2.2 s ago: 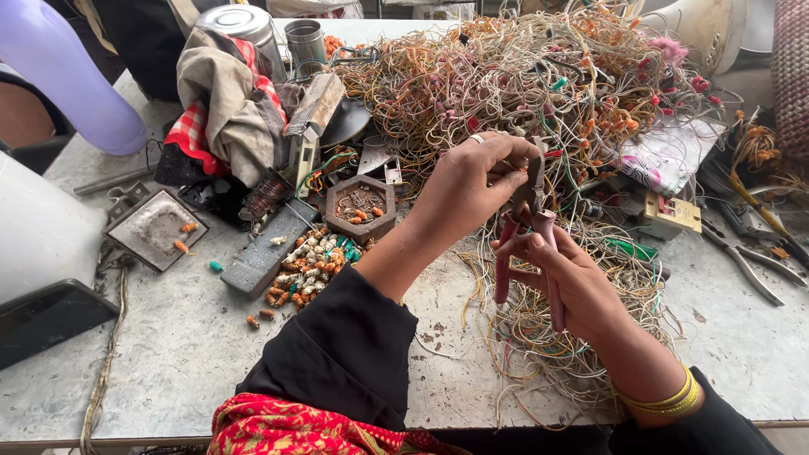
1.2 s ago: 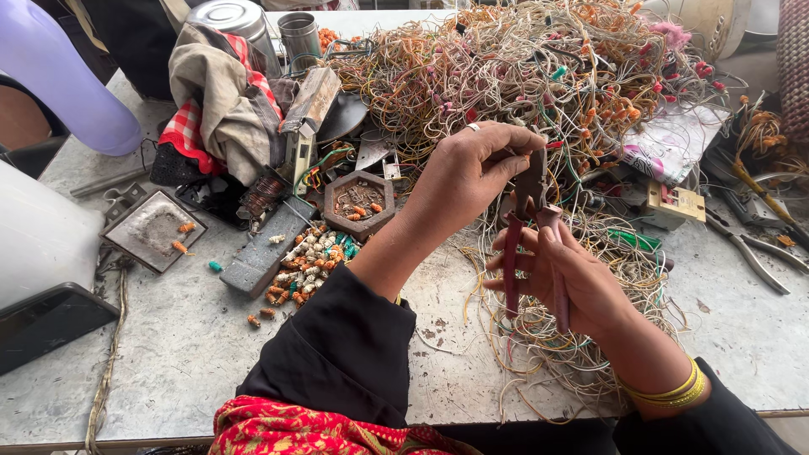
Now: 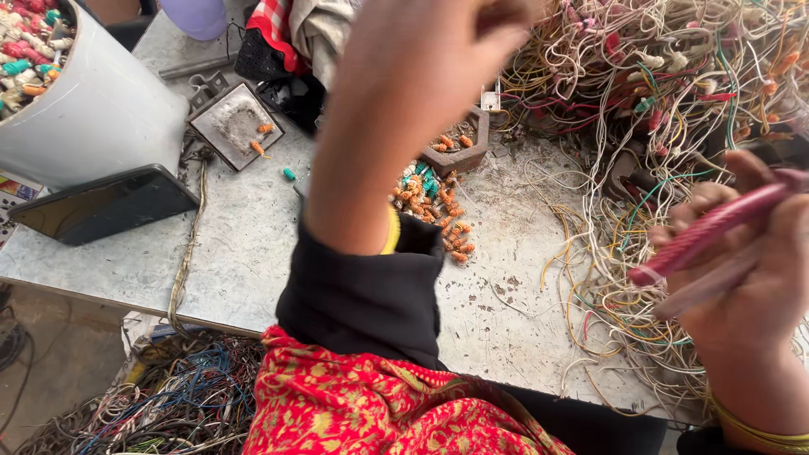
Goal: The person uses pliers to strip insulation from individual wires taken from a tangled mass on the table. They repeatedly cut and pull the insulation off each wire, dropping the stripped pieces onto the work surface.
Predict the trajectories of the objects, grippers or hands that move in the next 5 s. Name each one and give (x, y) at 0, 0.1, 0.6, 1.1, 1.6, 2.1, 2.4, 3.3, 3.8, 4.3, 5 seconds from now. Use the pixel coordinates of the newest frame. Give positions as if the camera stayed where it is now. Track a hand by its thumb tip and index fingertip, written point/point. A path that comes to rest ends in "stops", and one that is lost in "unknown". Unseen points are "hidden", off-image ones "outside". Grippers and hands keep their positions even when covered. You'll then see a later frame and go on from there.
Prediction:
red-handled pliers: (758, 221) (774, 229) (783, 227) (790, 225) outside outside outside (587, 236) (584, 223) (564, 191) (577, 200)
yellow wire with orange bulbs: hidden hidden hidden hidden hidden hidden outside (609, 137) (572, 108) (576, 104) (577, 112)
left hand: (519, 44)/(509, 26) (444, 47)/(449, 40) (649, 146)/(626, 69) (732, 106)/(719, 55) (691, 133)/(711, 115) (799, 74)/(803, 73) outside (568, 151)/(576, 135) (551, 127)/(558, 114) (553, 132)/(567, 116) (569, 139)/(570, 121)
right hand: (803, 204)/(732, 179) outside/(772, 190) unknown

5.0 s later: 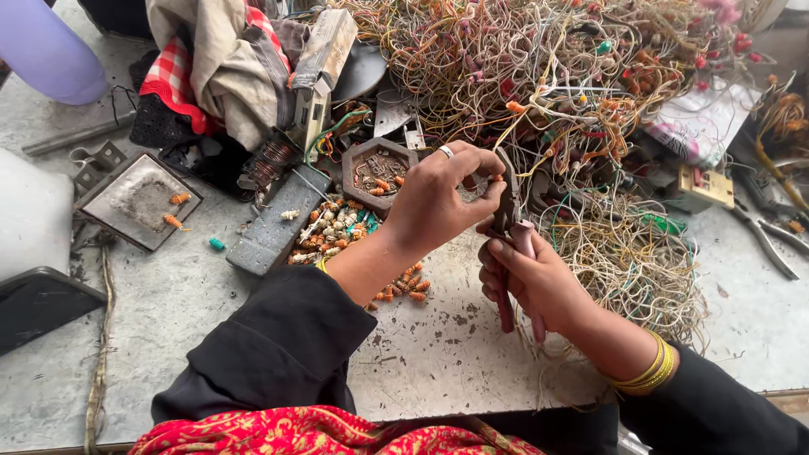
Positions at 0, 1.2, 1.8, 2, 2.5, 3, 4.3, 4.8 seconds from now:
red-handled pliers: (511, 234) (511, 244) (505, 250) (509, 244) (519, 235) (521, 231) (525, 245) (526, 243)
yellow wire with orange bulbs: (501, 162) (528, 159) (518, 138) (519, 135) (532, 135) (538, 157) (550, 168) (550, 166)
left hand: (498, 186)/(496, 171) (503, 186)/(518, 166) (487, 165)/(489, 152) (487, 158)/(490, 147) (493, 157)/(500, 146) (505, 177)/(511, 169) (529, 203)/(526, 189) (522, 201)/(522, 188)
right hand: (497, 245)/(484, 232) (500, 245)/(473, 228) (493, 266)/(485, 253) (502, 264)/(494, 246) (513, 254)/(501, 226) (514, 251)/(503, 219) (506, 253)/(485, 255) (511, 252)/(484, 233)

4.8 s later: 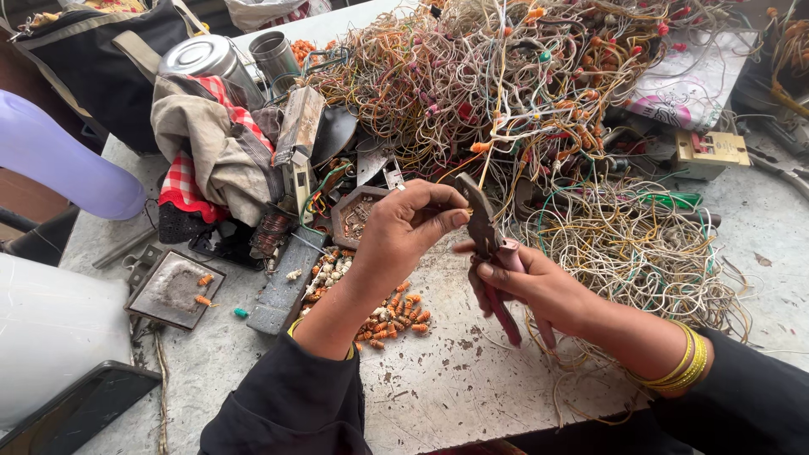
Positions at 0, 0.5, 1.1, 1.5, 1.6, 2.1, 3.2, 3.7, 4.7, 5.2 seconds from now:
red-handled pliers: (498, 253) (499, 258) (480, 276) (481, 293) (483, 289) (487, 256) (500, 236) (506, 233) (521, 243) (527, 254)
yellow wire with orange bulbs: (483, 179) (471, 150) hidden hidden hidden hidden hidden hidden hidden hidden
pale wire with orange bulb: hidden hidden hidden (532, 164) (531, 162) (488, 144) (509, 175) (504, 180) (528, 182) (533, 197)
left hand: (464, 219)/(464, 206) (464, 223)/(462, 209) (440, 225)/(446, 210) (512, 195)/(533, 181) (519, 189)/(530, 180) (472, 139)/(479, 117) (491, 186)/(495, 167) (489, 187)/(496, 172) (511, 204)/(514, 184) (523, 218)/(526, 197)
right hand: (481, 266)/(457, 252) (474, 277)/(453, 266) (472, 298)/(445, 273) (473, 316)/(441, 290) (475, 313)/(442, 285) (484, 267)/(461, 262) (495, 240)/(474, 235) (499, 240)/(477, 237) (494, 268)/(482, 264) (507, 274)/(508, 295)

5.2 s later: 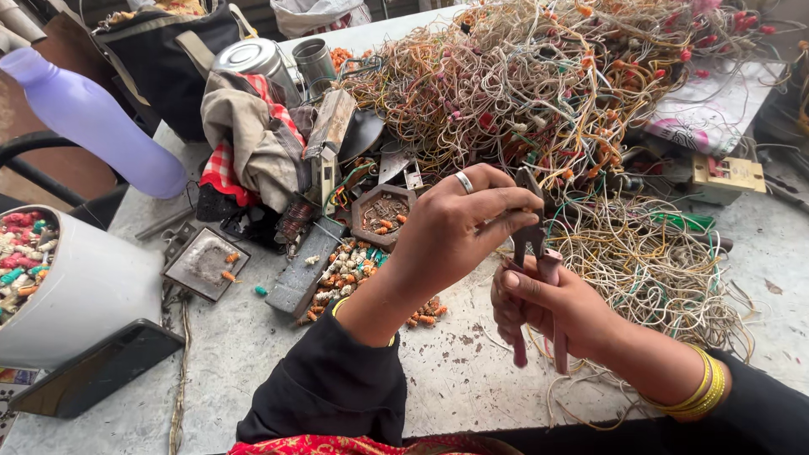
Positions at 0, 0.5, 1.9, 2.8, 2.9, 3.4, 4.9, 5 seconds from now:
red-handled pliers: (533, 259) (521, 271) (506, 296) (515, 257) (518, 256) (512, 259) (526, 261) (517, 265)
pale wire with orange bulb: (541, 202) (491, 194) hidden hidden hidden hidden hidden hidden
white and yellow wire with orange bulbs: hidden hidden (494, 165) (501, 192) (503, 194) (497, 194) (503, 190) (478, 167)
left hand: (531, 220)/(535, 202) (478, 216)/(465, 201) (478, 173)/(490, 169) (491, 196)/(489, 213) (495, 202)/(492, 218) (470, 193)/(476, 210) (497, 194)/(494, 179) (478, 174)/(475, 160)
right hand: (513, 275)/(513, 296) (504, 282)/(500, 304) (491, 305)/(466, 296) (508, 260)/(489, 251) (510, 259)/(492, 247) (509, 261)/(475, 241) (512, 260)/(484, 242) (506, 269)/(481, 250)

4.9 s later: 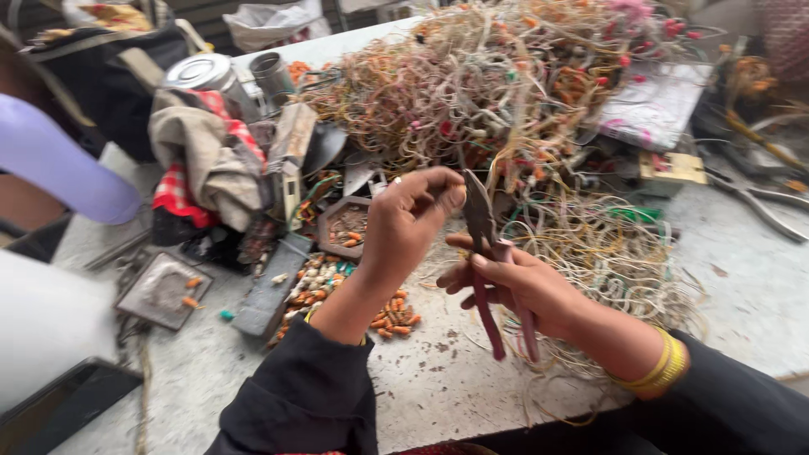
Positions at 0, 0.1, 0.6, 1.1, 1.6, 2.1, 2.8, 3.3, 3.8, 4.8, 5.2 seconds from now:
red-handled pliers: (493, 257) (484, 261) (474, 261) (490, 250) (498, 252) (533, 238) (576, 220) (609, 219) (598, 211) (506, 246) (498, 249)
white and yellow wire with orange bulbs: (464, 190) (437, 168) (455, 173) (484, 198) (479, 205) (436, 209) hidden hidden hidden hidden hidden
left hand: (459, 193)/(455, 179) (438, 175)/(434, 161) (448, 183)/(444, 164) (468, 212)/(470, 193) (473, 216)/(471, 202) (426, 215)/(424, 207) (397, 248)/(397, 251) (440, 279)/(421, 266) (496, 273)/(482, 269) (454, 142)/(449, 140) (469, 161)/(464, 149)
right hand: (479, 257)/(452, 242) (475, 266)/(449, 249) (469, 279)/(450, 243) (480, 264)/(466, 235) (485, 259)/(478, 241) (531, 228)/(490, 223) (618, 203)/(566, 198) (649, 191)/(599, 189) (632, 185)/(579, 190) (507, 231)/(475, 230) (489, 245)/(464, 233)

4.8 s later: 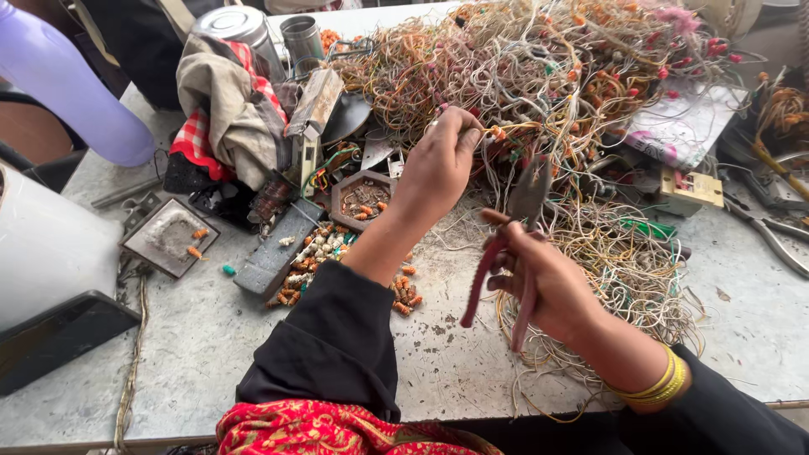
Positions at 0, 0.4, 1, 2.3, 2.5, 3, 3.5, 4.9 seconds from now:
red-handled pliers: (512, 240) (503, 243) (495, 252) (450, 256) (450, 249) (438, 256) (442, 255) (440, 262)
looped yellow wire with orange bulb: (496, 131) (506, 141) (484, 185) (397, 228) (372, 220) (349, 195) (358, 190) (402, 231)
left hand: (477, 133)/(472, 130) (490, 152)/(487, 140) (490, 195)/(485, 178) (417, 241)/(403, 221) (394, 227)/(379, 215) (374, 210)/(358, 188) (361, 211)/(355, 181) (403, 241)/(397, 225)
right hand: (516, 226)/(484, 221) (496, 237)/(473, 223) (485, 250)/(463, 244) (430, 269)/(434, 270) (428, 255)/(418, 241) (424, 276)/(428, 254) (434, 275)/(434, 239) (437, 280)/(434, 238)

